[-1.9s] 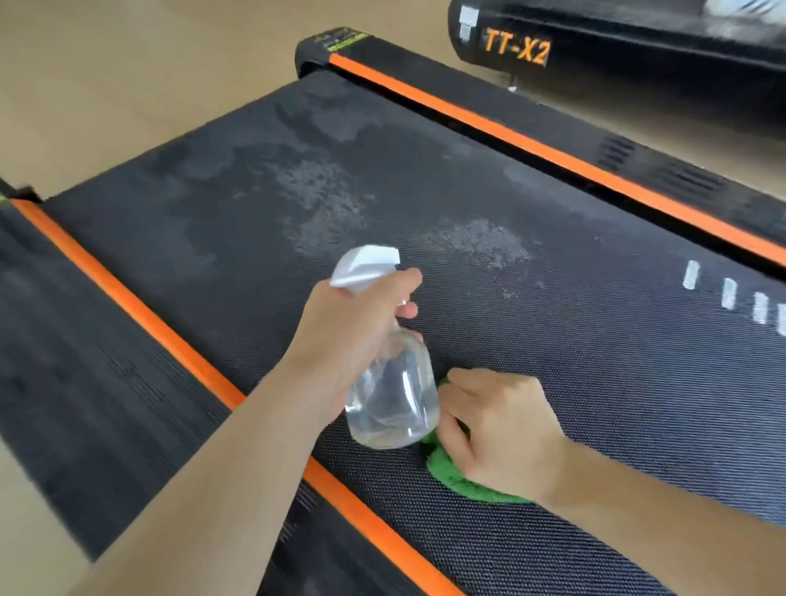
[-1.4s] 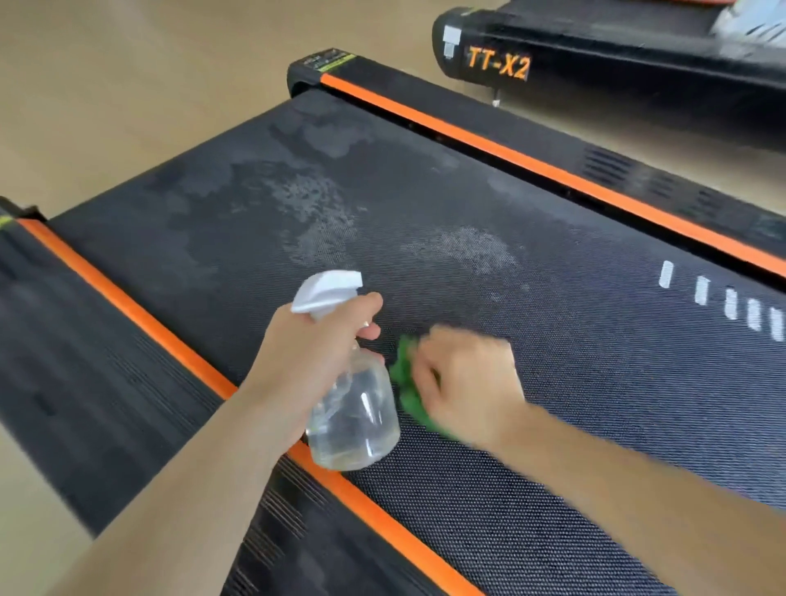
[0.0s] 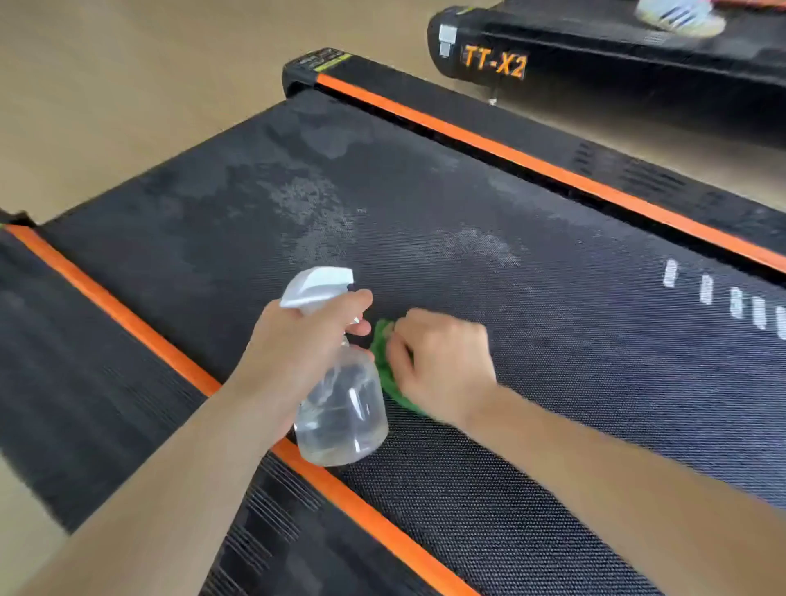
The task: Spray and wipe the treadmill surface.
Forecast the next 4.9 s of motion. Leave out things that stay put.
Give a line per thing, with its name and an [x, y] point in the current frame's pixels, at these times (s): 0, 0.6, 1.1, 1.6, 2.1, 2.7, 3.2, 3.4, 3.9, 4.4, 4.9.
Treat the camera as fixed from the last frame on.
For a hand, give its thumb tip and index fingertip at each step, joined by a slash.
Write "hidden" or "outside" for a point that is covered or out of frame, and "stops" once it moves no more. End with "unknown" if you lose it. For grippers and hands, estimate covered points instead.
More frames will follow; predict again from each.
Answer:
clear spray bottle with white trigger: [335, 375] [272, 380] [217, 324] [110, 314] [196, 298] [204, 269] [213, 250] [192, 249] [111, 281] [111, 237] [106, 246]
green cleaning cloth: [395, 371] [387, 263] [304, 302] [288, 404] [276, 245] [292, 190] [300, 264] [336, 198] [261, 221] [173, 315] [232, 190]
left hand: [386, 290]/[369, 307] [310, 295]/[302, 311] [243, 248]/[232, 275] [152, 219]/[132, 250] [231, 224]/[226, 240] [238, 200]/[234, 217] [252, 190]/[247, 205] [229, 187]/[223, 203] [145, 204]/[147, 223] [139, 179]/[132, 203] [119, 168]/[122, 188]
right hand: [399, 338]/[417, 354] [393, 233]/[399, 257] [304, 261]/[315, 278] [296, 364]/[304, 385] [285, 211]/[290, 228] [295, 156]/[301, 174] [300, 225]/[312, 241] [340, 161]/[344, 185] [258, 179]/[273, 201] [186, 280]/[193, 293] [239, 158]/[244, 178]

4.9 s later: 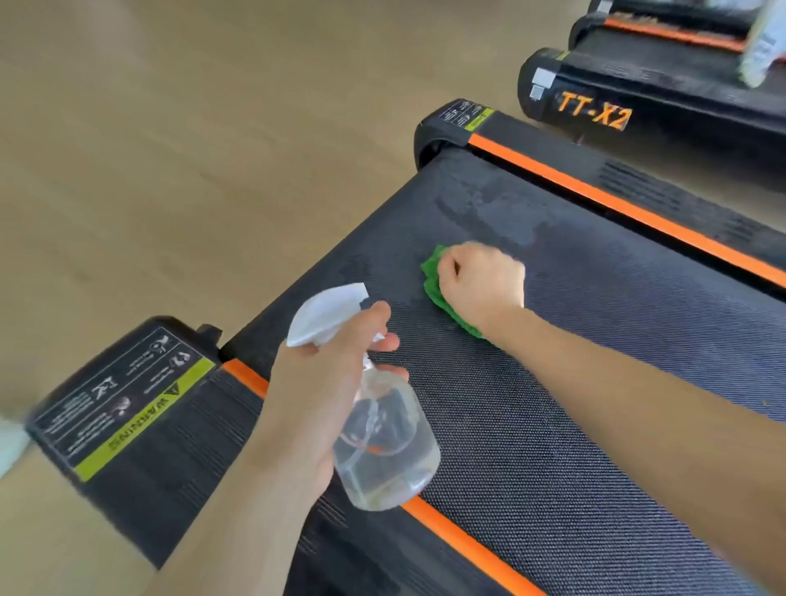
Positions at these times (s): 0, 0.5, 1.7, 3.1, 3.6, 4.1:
clear spray bottle with white trigger: [375, 404] [322, 439] [232, 467] [220, 458] [167, 531] [133, 517]
green cleaning cloth: [442, 292] [396, 265] [440, 500] [454, 519] [412, 487] [333, 422]
left hand: [381, 298]/[382, 321] [344, 332]/[341, 362] [284, 361]/[276, 390] [262, 344]/[257, 386] [250, 411]/[225, 479] [217, 393]/[207, 430]
right hand: [453, 255]/[462, 281] [401, 223]/[410, 248] [406, 436]/[435, 458] [435, 477]/[468, 498] [387, 440]/[416, 467] [277, 364]/[308, 385]

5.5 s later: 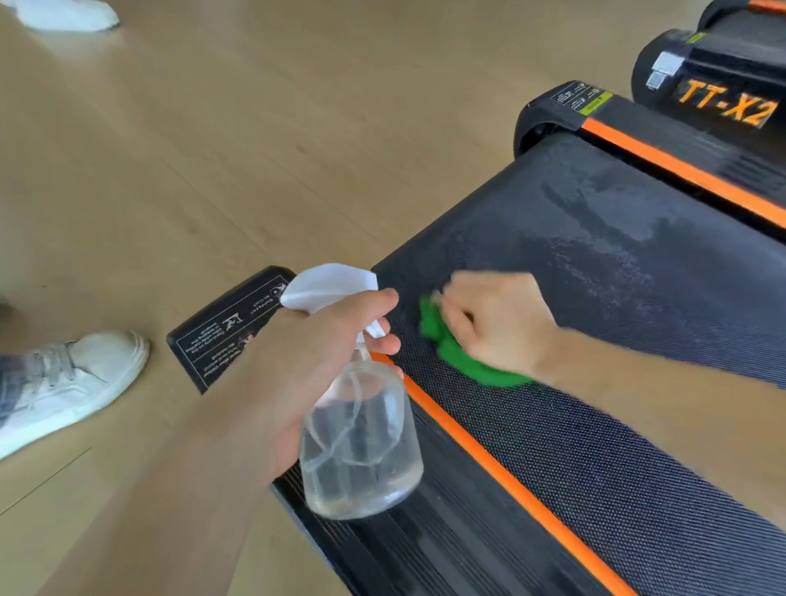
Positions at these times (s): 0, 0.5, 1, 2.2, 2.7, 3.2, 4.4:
clear spray bottle with white trigger: [355, 399] [394, 364] [410, 311] [431, 168] [493, 146] [467, 115] [407, 157]
green cleaning cloth: [457, 350] [506, 458] [453, 309] [520, 206] [422, 274] [509, 200] [468, 341]
left hand: [398, 299]/[387, 329] [430, 273]/[419, 310] [451, 224]/[443, 252] [502, 137]/[484, 182] [564, 145]/[544, 159] [535, 129]/[516, 132] [425, 199]/[413, 184]
right hand: [445, 291]/[465, 315] [502, 421]/[529, 453] [462, 286]/[472, 304] [556, 185]/[550, 203] [423, 255]/[431, 268] [516, 193]/[504, 206] [503, 352]/[496, 374]

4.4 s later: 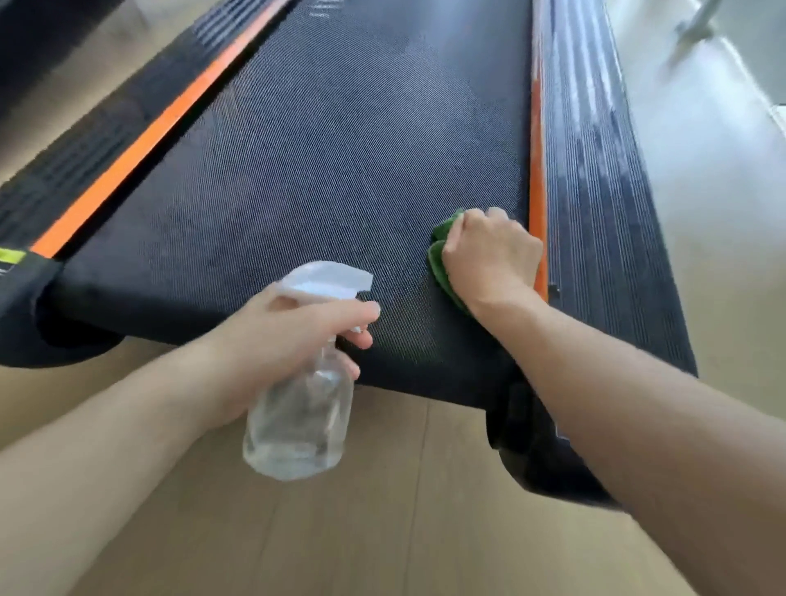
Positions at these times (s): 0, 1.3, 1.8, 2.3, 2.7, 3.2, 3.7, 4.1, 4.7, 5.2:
clear spray bottle with white trigger: [307, 376] [129, 442] [162, 470] [206, 447] [173, 427] [109, 438] [28, 401] outside [3, 350] [54, 299]
green cleaning cloth: [450, 261] [224, 312] [244, 354] [422, 382] [234, 339] [247, 367] [248, 346] [110, 334] [138, 268] [210, 279]
left hand: [385, 308]/[373, 328] [128, 349]/[132, 358] [158, 379]/[165, 384] [197, 361]/[204, 367] [156, 345]/[160, 352] [95, 354]/[109, 378] [14, 315]/[24, 325] outside outside/[24, 266] [67, 213]/[70, 229]
right hand: [472, 213]/[469, 228] [182, 336]/[195, 328] [181, 345]/[203, 334] [416, 412]/[440, 397] [168, 318]/[200, 311] [199, 356]/[227, 349] [243, 376]/[247, 366] [80, 320]/[110, 313] [93, 226]/[119, 239] [184, 232]/[212, 244]

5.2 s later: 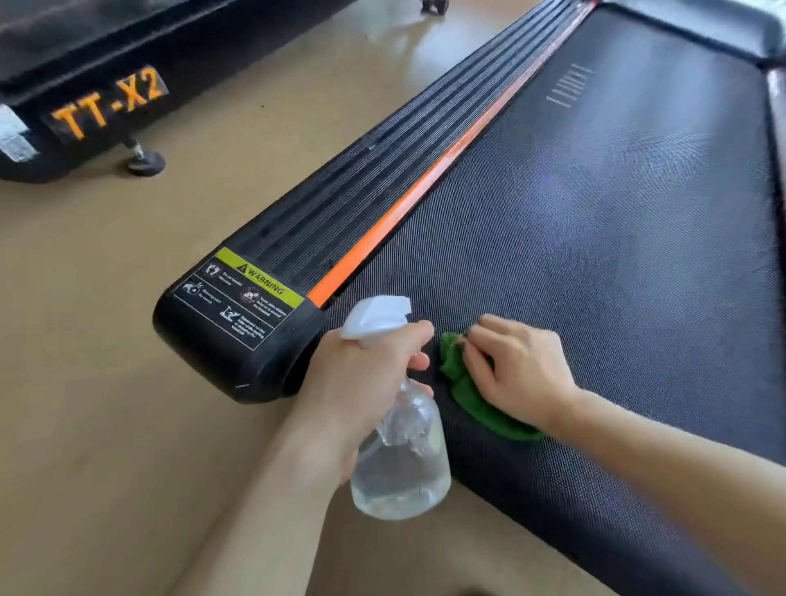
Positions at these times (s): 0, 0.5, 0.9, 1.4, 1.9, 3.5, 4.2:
clear spray bottle with white trigger: [394, 417] [394, 385] [373, 386] [326, 412] [325, 410] [376, 429] [441, 293]
green cleaning cloth: [476, 398] [494, 461] [443, 308] [422, 271] [374, 345] [450, 419] [469, 409]
left hand: [429, 324]/[425, 341] [411, 310]/[408, 322] [380, 305]/[379, 316] [325, 306]/[326, 319] [323, 312]/[324, 327] [407, 326]/[409, 354] [490, 210]/[456, 246]
right hand: [463, 336]/[483, 357] [480, 396]/[507, 419] [447, 261]/[458, 287] [432, 220]/[436, 246] [365, 285]/[381, 307] [455, 360]/[473, 386] [446, 395]/[466, 407]

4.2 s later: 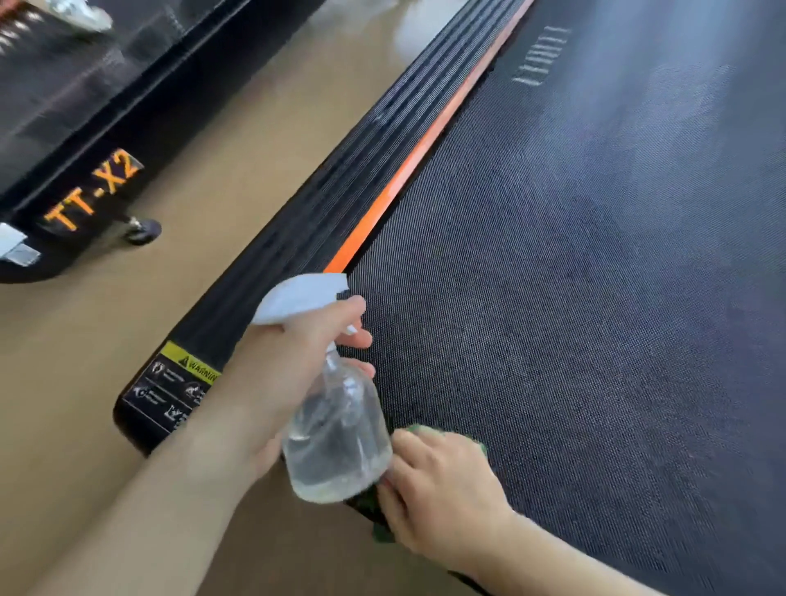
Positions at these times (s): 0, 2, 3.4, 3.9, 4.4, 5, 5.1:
clear spray bottle with white trigger: [330, 397] [209, 369] [267, 404] [370, 297] [428, 213] [419, 184] [395, 178]
green cleaning cloth: [405, 489] [314, 404] [438, 302] [410, 413] [460, 283] [429, 315] [517, 290]
left hand: [363, 304]/[360, 327] [210, 311]/[249, 330] [309, 325]/[322, 344] [433, 237]/[426, 259] [488, 179]/[474, 187] [488, 174]/[461, 194] [458, 168]/[443, 173]
right hand: [381, 476]/[403, 488] [313, 345]/[328, 363] [436, 253]/[450, 275] [397, 376]/[410, 394] [450, 272]/[456, 282] [463, 297]/[454, 322] [572, 274]/[553, 295]

